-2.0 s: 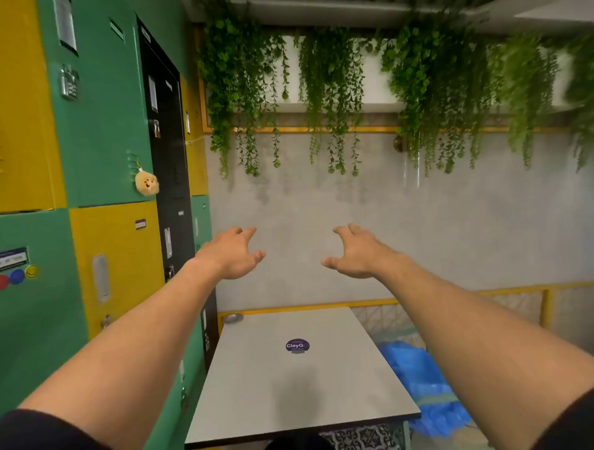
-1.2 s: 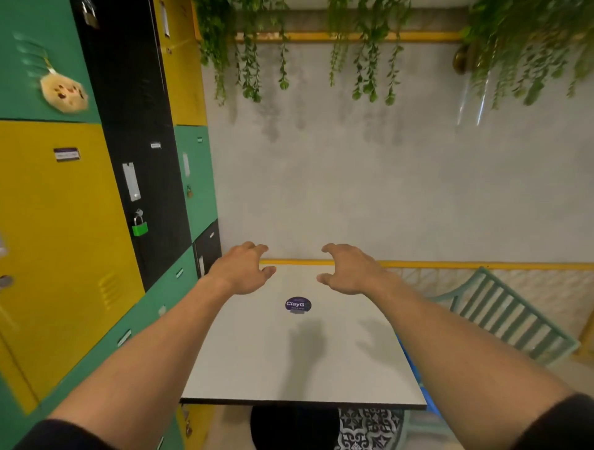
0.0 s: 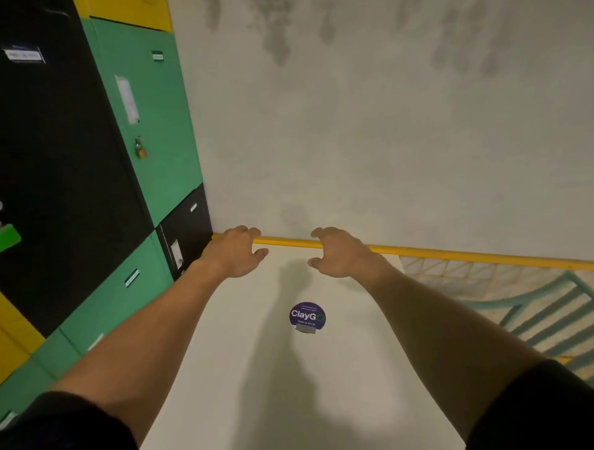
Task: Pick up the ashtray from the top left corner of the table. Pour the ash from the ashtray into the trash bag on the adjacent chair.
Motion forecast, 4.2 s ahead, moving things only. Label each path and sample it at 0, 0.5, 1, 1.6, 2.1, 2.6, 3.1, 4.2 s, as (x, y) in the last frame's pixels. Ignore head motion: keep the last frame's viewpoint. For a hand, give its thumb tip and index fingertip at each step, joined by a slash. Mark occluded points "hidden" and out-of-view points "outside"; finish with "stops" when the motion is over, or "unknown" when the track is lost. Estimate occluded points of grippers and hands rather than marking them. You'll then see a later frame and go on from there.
round metal ashtray: (232, 247) (232, 247) (232, 247) (232, 247) (232, 250) (235, 250) (242, 243) (322, 237)
left hand: (265, 248)/(256, 241) (242, 239)/(236, 230) (232, 243)/(229, 237) (227, 249)/(224, 242) (221, 249)/(221, 246) (225, 250)/(224, 244) (235, 242)/(234, 234) (309, 231)/(311, 223)
right hand: (308, 259)/(313, 232) (272, 245)/(275, 221) (248, 252)/(255, 233) (244, 267)/(251, 248) (245, 271)/(252, 250) (245, 267)/(253, 249) (255, 238)/(257, 240) (339, 241)/(336, 238)

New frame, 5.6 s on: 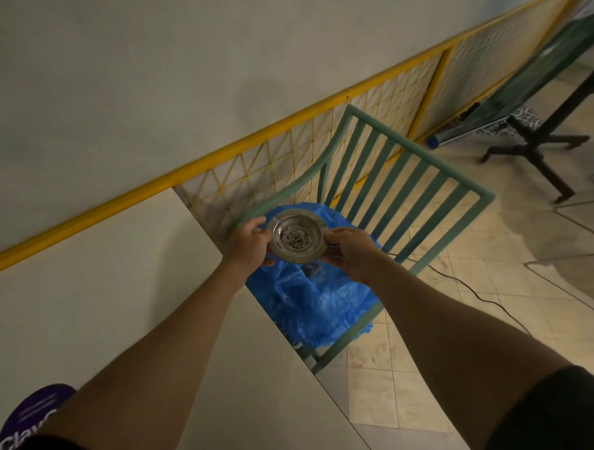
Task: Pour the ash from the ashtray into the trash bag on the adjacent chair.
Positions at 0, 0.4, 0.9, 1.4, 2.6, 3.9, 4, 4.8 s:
round metal ashtray: (297, 236) (319, 239) (325, 236) (334, 226) (324, 219) (323, 218) (324, 213) (327, 224)
left hand: (266, 231)/(263, 218) (268, 250)/(263, 241) (274, 264)/(268, 264) stops
right hand: (325, 234)/(319, 236) (343, 239)/(339, 240) (344, 239)/(342, 238) (351, 226)/(349, 228) (336, 220)/(338, 225) (338, 219)/(340, 225) (339, 217)/(340, 223) (339, 222)/(342, 229)

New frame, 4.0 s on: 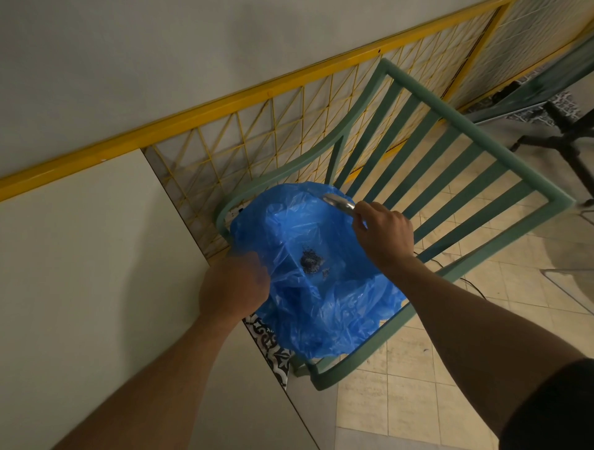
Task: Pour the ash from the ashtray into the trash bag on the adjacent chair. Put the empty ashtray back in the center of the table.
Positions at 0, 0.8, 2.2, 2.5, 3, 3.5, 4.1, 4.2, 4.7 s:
round metal ashtray: (340, 203) (342, 217) (355, 226) (349, 227) (288, 260) (163, 400) outside outside outside
left hand: (264, 266)/(255, 269) (261, 267)/(256, 270) (269, 265)/(263, 269) (262, 256)/(262, 250) (218, 277)/(222, 270) (88, 419)/(102, 398) outside outside outside
right hand: (360, 212)/(361, 219) (360, 218)/(362, 228) (375, 239)/(376, 237) (371, 242)/(372, 241) (321, 273)/(319, 274) (208, 404)/(204, 406) outside outside outside

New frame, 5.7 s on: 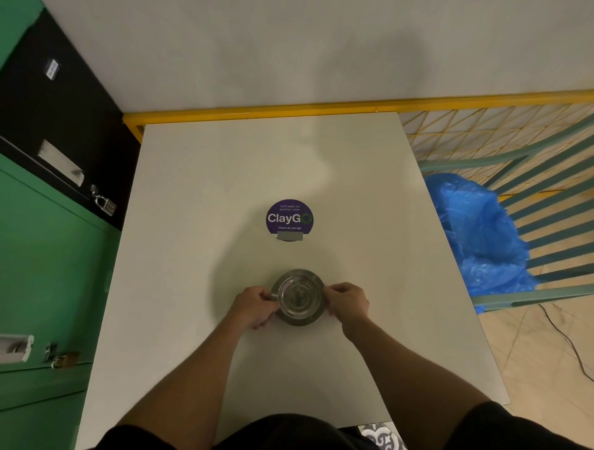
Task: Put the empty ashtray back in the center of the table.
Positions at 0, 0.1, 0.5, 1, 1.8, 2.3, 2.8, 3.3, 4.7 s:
round metal ashtray: (300, 297) (300, 297) (298, 296) (298, 297) (298, 298) (297, 293) (295, 268) (292, 231) (290, 218)
left hand: (278, 300)/(271, 302) (274, 287)/(268, 293) (274, 290)/(277, 283) (273, 305)/(271, 301) (275, 309)/(269, 306) (273, 300)/(270, 301) (272, 273)/(269, 273) (271, 236)/(268, 235) (268, 217)/(269, 213)
right hand: (326, 288)/(326, 291) (328, 289)/(329, 297) (326, 309)/(323, 306) (326, 293)/(322, 290) (322, 307)/(324, 306) (323, 299)/(322, 297) (319, 272)/(319, 270) (313, 235)/(314, 233) (314, 214)/(312, 210)

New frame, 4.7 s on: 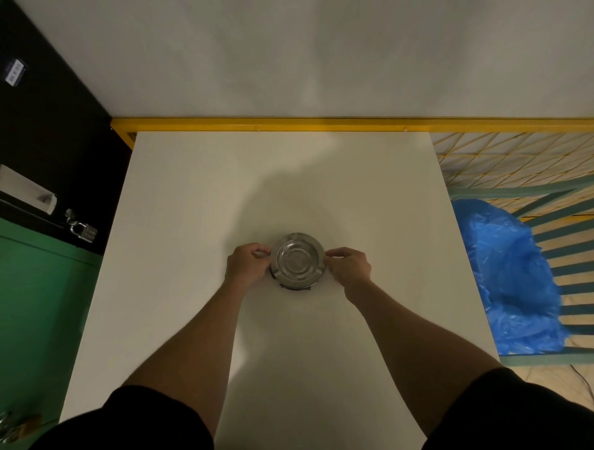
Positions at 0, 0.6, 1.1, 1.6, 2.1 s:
left hand: (271, 259)/(272, 253) (271, 260)/(272, 255) (270, 260)/(272, 255) (255, 260)/(261, 257) (260, 280)/(257, 250)
right hand: (326, 259)/(324, 256) (324, 259)/(324, 257) (324, 260)/(324, 258) (331, 258)/(328, 254) (330, 284)/(336, 249)

